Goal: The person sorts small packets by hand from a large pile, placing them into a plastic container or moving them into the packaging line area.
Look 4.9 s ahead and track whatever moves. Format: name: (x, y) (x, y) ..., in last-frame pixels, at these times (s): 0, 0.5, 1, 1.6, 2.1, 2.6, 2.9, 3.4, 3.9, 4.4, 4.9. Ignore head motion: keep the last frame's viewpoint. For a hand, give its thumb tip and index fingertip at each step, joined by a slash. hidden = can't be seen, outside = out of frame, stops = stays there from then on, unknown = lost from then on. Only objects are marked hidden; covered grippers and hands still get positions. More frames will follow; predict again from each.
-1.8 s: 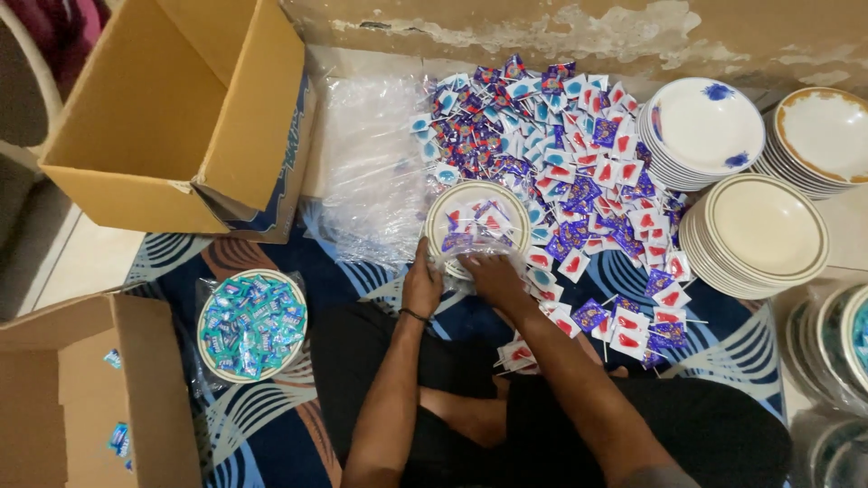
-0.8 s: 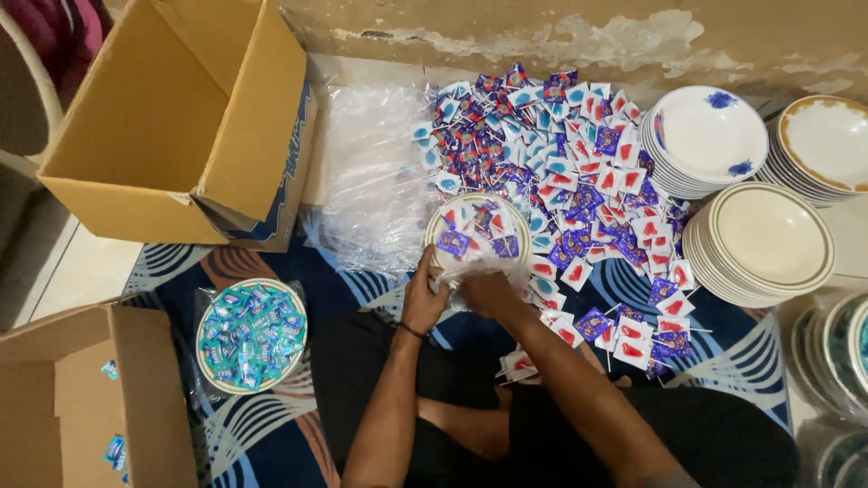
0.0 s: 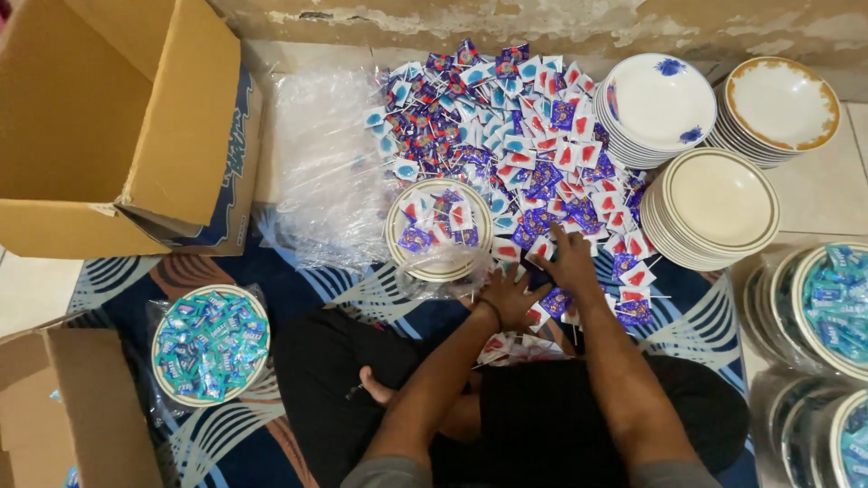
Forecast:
bunch of red-and-white wrapped lollipops: hidden (505, 324) (505, 314) (517, 309) (508, 296) (460, 288) (452, 266) hidden hidden hidden hidden
small bunch of red-and-white lollipops: hidden (560, 246) (560, 256) (565, 245) (565, 244) (549, 248) (547, 260) (549, 259) (556, 256) (556, 259) (429, 277)
left hand: (539, 320)/(554, 284) (507, 343)/(517, 310) (498, 328)/(504, 299) (511, 317)/(519, 281) (507, 307)/(488, 261) (454, 296)/(429, 253) (440, 282)/(437, 238) (433, 281)/(441, 254) (413, 274)/(412, 252) (507, 325)/(527, 311) (500, 352)/(520, 331)
right hand: (532, 257)/(551, 224) (557, 243)/(560, 226) (566, 261)/(565, 235) (574, 250)/(572, 241) (572, 252)/(572, 252) (548, 248)/(573, 230) (539, 259)/(551, 237) (542, 272)/(564, 236) (547, 259)/(557, 254) (544, 266)/(558, 253) (439, 278)/(430, 272)

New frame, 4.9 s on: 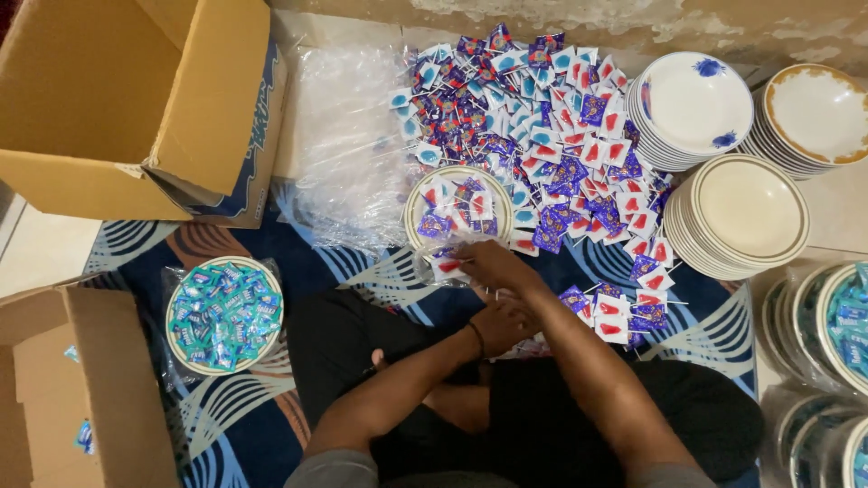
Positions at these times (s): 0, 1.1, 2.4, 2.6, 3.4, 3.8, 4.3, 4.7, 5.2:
cream plate in a clear plastic bag: (458, 217) (511, 194) (518, 199) stops
bunch of red and blue lollipops in white wrappers: hidden hidden (484, 324) (484, 324) (480, 327) (455, 312) (458, 310) (462, 308) (471, 287)
left hand: (512, 346)/(535, 326) (491, 333)/(507, 316) (527, 227)/(542, 216) (522, 255)/(532, 251) (506, 332)/(521, 321) (443, 312)/(465, 275) (445, 306)/(461, 278) (444, 320)/(465, 287) (465, 297)/(476, 268)
right hand: (461, 267)/(451, 261) (504, 217)/(519, 215) (611, 236)/(608, 233) (604, 237)/(605, 237) (574, 251)/(580, 241) (576, 251)/(583, 245) (590, 244)/(594, 246) (603, 232)/(604, 232) (577, 252)/(586, 244)

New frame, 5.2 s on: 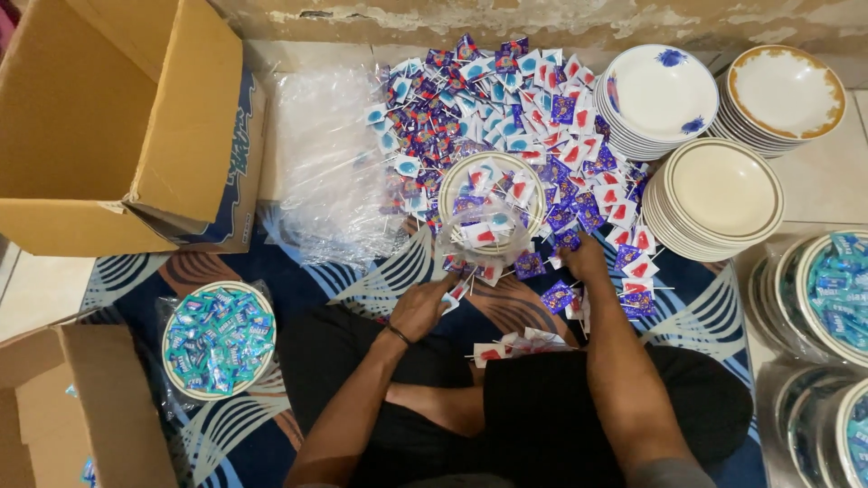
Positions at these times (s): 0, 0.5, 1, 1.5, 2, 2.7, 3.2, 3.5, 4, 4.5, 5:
bunch of purple and white lollipops: (566, 244) (568, 244) (579, 241) (476, 238) hidden hidden hidden hidden hidden hidden hidden
bunch of purple wrapped lollipops: hidden hidden hidden hidden hidden hidden hidden hidden (479, 278) (477, 280) (467, 296)
handful of mixed wrapped lollipops: hidden hidden hidden hidden hidden (569, 255) (552, 252) (537, 254) (537, 257) (558, 267) (555, 265)
left hand: (448, 304)/(457, 275) (469, 237)/(474, 214) (450, 263)/(426, 225) (436, 258)/(419, 226) (430, 260)/(414, 226) (496, 311)/(507, 300) (501, 279)/(512, 265) (503, 284)/(521, 269) (466, 290)/(474, 262) (476, 286)/(447, 250) (468, 299)/(447, 260)
right hand: (558, 250)/(567, 241) (562, 250)/(565, 247) (580, 232)/(578, 236) (487, 234)/(478, 225) (477, 268)/(470, 239) (564, 268)/(569, 230) (537, 266)/(558, 242) (524, 268)/(541, 246) (542, 258)/(538, 254) (552, 262)/(568, 261) (552, 272)/(565, 268)

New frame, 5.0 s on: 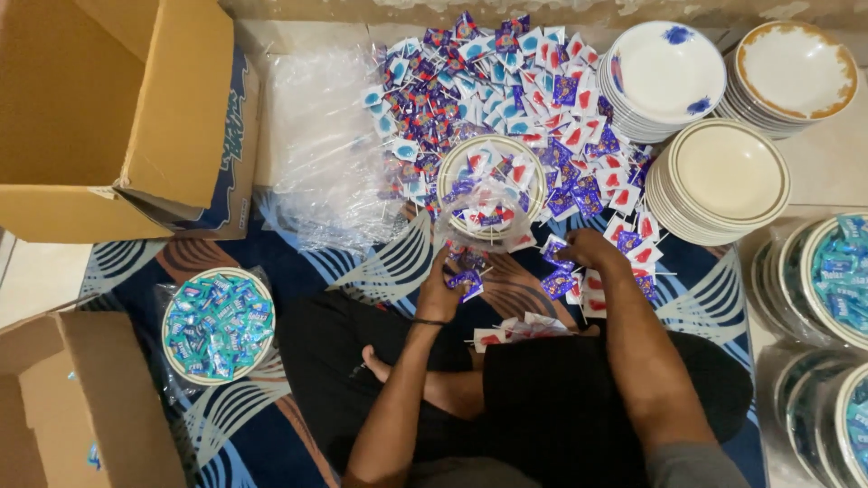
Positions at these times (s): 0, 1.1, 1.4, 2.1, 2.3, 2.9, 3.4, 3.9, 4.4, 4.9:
bunch of purple wrapped lollipops: (467, 282) (476, 227) hidden hidden hidden hidden hidden hidden hidden hidden
handful of mixed wrapped lollipops: (556, 251) (599, 217) (504, 257) hidden hidden hidden hidden hidden hidden hidden
blue-and-white wrapped lollipop: hidden hidden hidden (431, 259) (445, 255) (466, 243) (487, 233) stops
bunch of purple and white lollipops: hidden hidden hidden hidden hidden hidden (623, 232) (579, 233) (586, 241) (564, 228)
left hand: (468, 285)/(447, 246) (455, 253)/(409, 223) (483, 263)/(435, 237) (436, 266)/(409, 257) (459, 265)/(423, 244) (472, 210)/(484, 188) (414, 232)/(396, 211) (403, 233)/(391, 218) (409, 235)/(397, 220) (411, 238)/(402, 222)
right hand: (553, 258)/(566, 254) (591, 208)/(601, 212) (503, 254)/(505, 251) (581, 222)/(585, 225) (577, 234)/(585, 235) (571, 237)/(575, 239) (613, 224)/(646, 225) (567, 235)/(576, 225) (594, 236)/(590, 229) (558, 236)/(582, 205)

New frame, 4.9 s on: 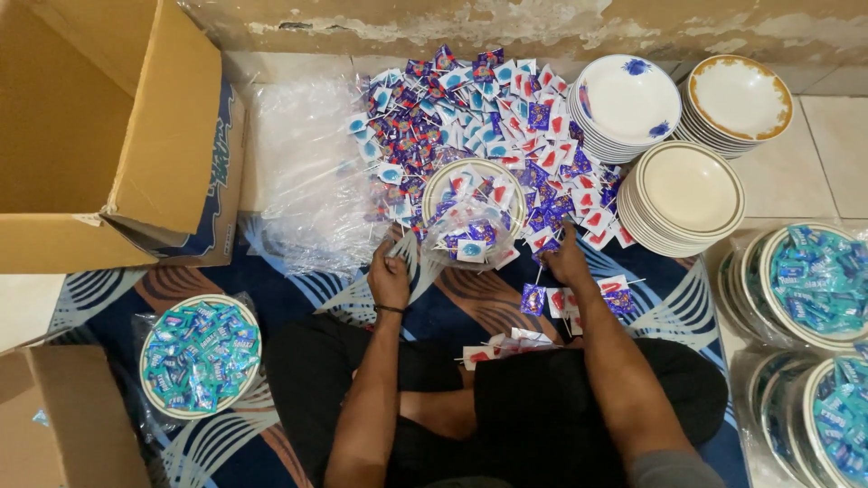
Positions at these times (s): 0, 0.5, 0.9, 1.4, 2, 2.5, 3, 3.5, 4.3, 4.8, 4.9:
bunch of purple and white lollipops: (545, 244) (475, 288) (462, 247) hidden hidden hidden hidden hidden hidden hidden hidden
purple wrapped lollipop: (533, 300) (532, 300) (531, 300) (529, 300) (499, 289) (451, 293) hidden hidden hidden (450, 255) (450, 255)
red-and-white wrapped lollipop: hidden hidden hidden (555, 302) (545, 299) (528, 299) stops
left hand: (399, 257)/(389, 243) (400, 258)/(389, 242) (400, 256)/(388, 240) (515, 307)/(535, 290) (535, 306)/(560, 295) (485, 312)/(492, 307) (507, 307)/(523, 285) (509, 317)/(525, 279) (463, 242)/(472, 208) (494, 301)/(492, 296) (493, 307)/(494, 300)
right hand: (540, 251)/(561, 222) (469, 282)/(465, 285) (474, 247)/(463, 238) (613, 258)/(618, 260) (606, 246)/(609, 246) (586, 247)/(593, 247) (585, 245)/(589, 245) (584, 244)/(586, 243) (596, 240)/(599, 241) (556, 293)/(581, 268) (546, 290)/(566, 276)

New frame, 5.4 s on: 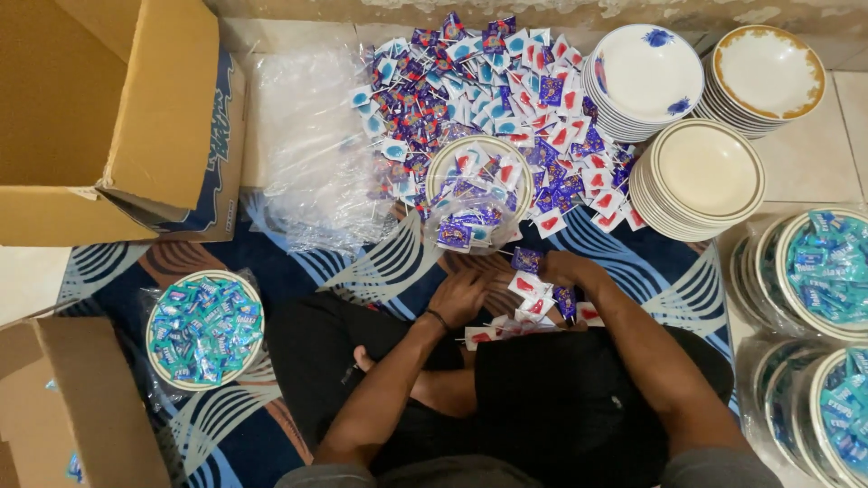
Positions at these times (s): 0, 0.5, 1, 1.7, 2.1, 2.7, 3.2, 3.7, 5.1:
cream plate in a clear plastic bag: (479, 186) (479, 186) (479, 186) (478, 188) (471, 202) (444, 227) (436, 234) (434, 239) (443, 260)
red-and-white wrapped lollipop: (526, 285) (529, 263) (517, 255) hidden hidden hidden hidden hidden hidden
left hand: (491, 290)/(487, 282) (483, 283)/(482, 275) (455, 254)/(454, 231) (447, 234)/(415, 200) (447, 247)/(429, 214) (426, 281)/(407, 244) (422, 289)/(403, 252) (415, 299)/(409, 255) (395, 352)/(415, 311)
right hand: (535, 283)/(547, 282) (529, 276)/(530, 271) (524, 263)/(523, 266) (456, 266)/(455, 242) (440, 264)/(446, 241) (430, 263)/(441, 245) (432, 289)/(444, 255) (414, 278)/(425, 265) (505, 328)/(526, 342)

